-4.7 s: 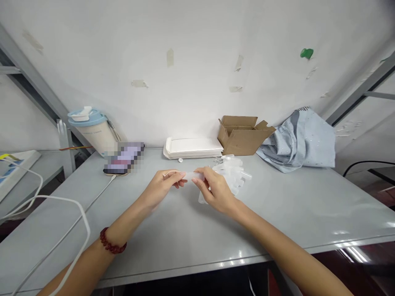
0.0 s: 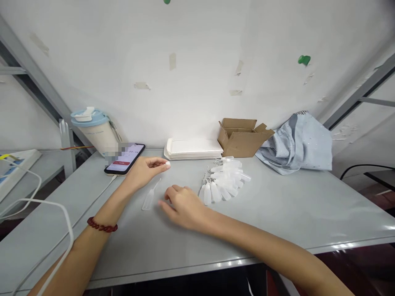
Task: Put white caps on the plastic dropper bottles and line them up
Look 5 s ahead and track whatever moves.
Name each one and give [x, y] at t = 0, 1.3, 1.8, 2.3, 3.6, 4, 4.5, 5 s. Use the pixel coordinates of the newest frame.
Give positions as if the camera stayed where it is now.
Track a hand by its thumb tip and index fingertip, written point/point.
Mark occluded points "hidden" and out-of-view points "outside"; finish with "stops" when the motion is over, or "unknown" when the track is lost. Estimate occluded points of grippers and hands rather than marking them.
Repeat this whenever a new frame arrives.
translucent plastic dropper bottle: [148, 201] [172, 192] [195, 181] [201, 182] [203, 185] [203, 185] [203, 185] [200, 180]
small white cap: [168, 164] [166, 161] [178, 173] [188, 176] [195, 183] [194, 183] [194, 184] [191, 180]
left hand: [171, 165]/[169, 165] [172, 162]/[170, 164] [182, 173]/[181, 176] [190, 177]/[192, 179] [194, 180]/[191, 193] [196, 186]/[199, 181] [194, 185]/[196, 189] [193, 177]/[189, 190]
right hand: [161, 201]/[167, 200] [173, 195]/[175, 195] [195, 176]/[189, 178] [200, 177]/[195, 185] [201, 177]/[196, 177] [201, 177]/[197, 174] [201, 178]/[198, 175] [201, 178]/[200, 172]

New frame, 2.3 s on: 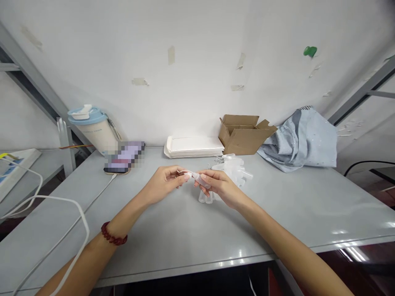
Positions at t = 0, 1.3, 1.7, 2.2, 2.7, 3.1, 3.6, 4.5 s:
small white cap: [189, 174] [196, 182] [194, 182] [194, 182] [191, 179] [191, 177] [192, 176] [193, 182]
left hand: [191, 176]/[193, 177] [195, 179]/[191, 192] [197, 184]/[199, 180] [195, 184]/[197, 187] [194, 176]/[190, 189] [193, 178]/[193, 183] [193, 176]/[195, 183] [196, 184]/[196, 187]
right hand: [201, 176]/[196, 183] [202, 176]/[197, 176] [202, 175]/[198, 173] [202, 176]/[199, 173] [201, 176]/[200, 170] [202, 177]/[200, 177] [204, 174]/[199, 173] [205, 171]/[211, 181]

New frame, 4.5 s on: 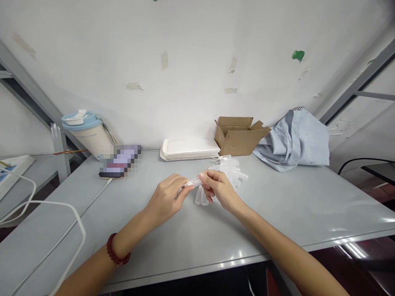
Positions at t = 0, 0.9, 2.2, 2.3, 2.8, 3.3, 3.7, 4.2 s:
translucent plastic dropper bottle: [196, 182] [196, 183] [208, 176] [208, 176] [206, 177] [204, 178] [202, 178] [201, 180]
small white cap: [188, 184] [189, 184] [200, 176] [200, 176] [198, 177] [196, 178] [194, 178] [193, 180]
left hand: [191, 186]/[192, 189] [194, 183]/[191, 197] [186, 176]/[190, 182] [186, 176]/[190, 183] [187, 177]/[191, 185] [188, 178]/[186, 190] stops
right hand: [199, 173]/[206, 183] [196, 184]/[193, 182] [206, 171]/[206, 176] [206, 171]/[205, 176] [204, 172]/[204, 177] [202, 173]/[202, 178] [200, 176]/[199, 180] [199, 179]/[198, 182]

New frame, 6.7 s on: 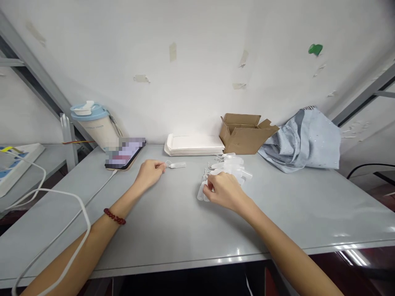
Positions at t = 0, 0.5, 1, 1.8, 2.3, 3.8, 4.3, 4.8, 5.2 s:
white-capped plastic dropper bottle: [207, 196] [204, 192] [203, 194] [202, 191] [203, 190] [207, 185] stops
left hand: [167, 165]/[166, 172] [173, 166]/[174, 165] [176, 168]/[179, 169] [179, 170]/[182, 173] [179, 170]/[182, 174] [189, 175]/[189, 181] [191, 176]/[191, 183] stops
right hand: [209, 186]/[213, 193] [206, 189]/[213, 196] [204, 189]/[210, 191] [203, 195]/[208, 196] [203, 192]/[207, 194] [206, 181]/[209, 191] [205, 183]/[206, 192] stops

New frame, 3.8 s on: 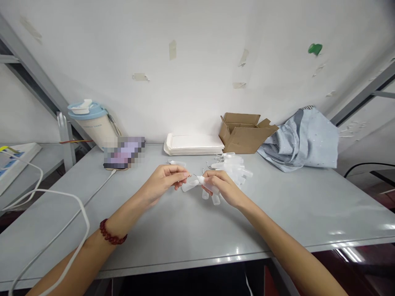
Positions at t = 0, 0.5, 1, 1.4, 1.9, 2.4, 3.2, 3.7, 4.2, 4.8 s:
left hand: [189, 174]/[189, 181] [191, 175]/[191, 182] [191, 176]/[191, 182] [191, 176]/[191, 183] [193, 178]/[192, 185] [193, 181]/[193, 186] [195, 184]/[193, 191] [196, 185]/[194, 192] [196, 186]/[194, 194] [187, 175]/[186, 182]
right hand: [207, 180]/[209, 190] [206, 182]/[207, 191] [206, 183]/[208, 192] [205, 183]/[208, 192] [205, 184]/[209, 192] [204, 184]/[207, 192] [202, 187]/[208, 195] [204, 188]/[210, 195] [203, 189]/[209, 196] [202, 173]/[203, 187]

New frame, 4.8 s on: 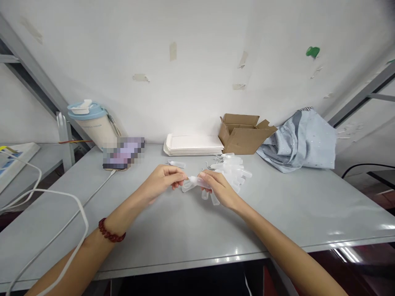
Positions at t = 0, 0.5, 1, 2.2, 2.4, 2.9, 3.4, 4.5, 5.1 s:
white-capped plastic dropper bottle: [202, 183] [181, 169] [181, 170] [181, 170] [181, 170] [181, 170] hidden hidden hidden
white-capped plastic dropper bottle: [188, 187] [188, 187] [187, 189] [208, 168] stops
left hand: [187, 176]/[185, 183] [172, 166]/[168, 172] [168, 169]/[166, 175] [187, 175]/[189, 182] [187, 176]/[189, 181] [192, 177]/[190, 187] [190, 174]/[192, 182] stops
right hand: [202, 173]/[203, 188] [197, 187]/[187, 182] [198, 192]/[182, 190] [206, 168]/[210, 165] [210, 163]/[212, 165] [212, 162]/[214, 165] [211, 163]/[212, 166] stops

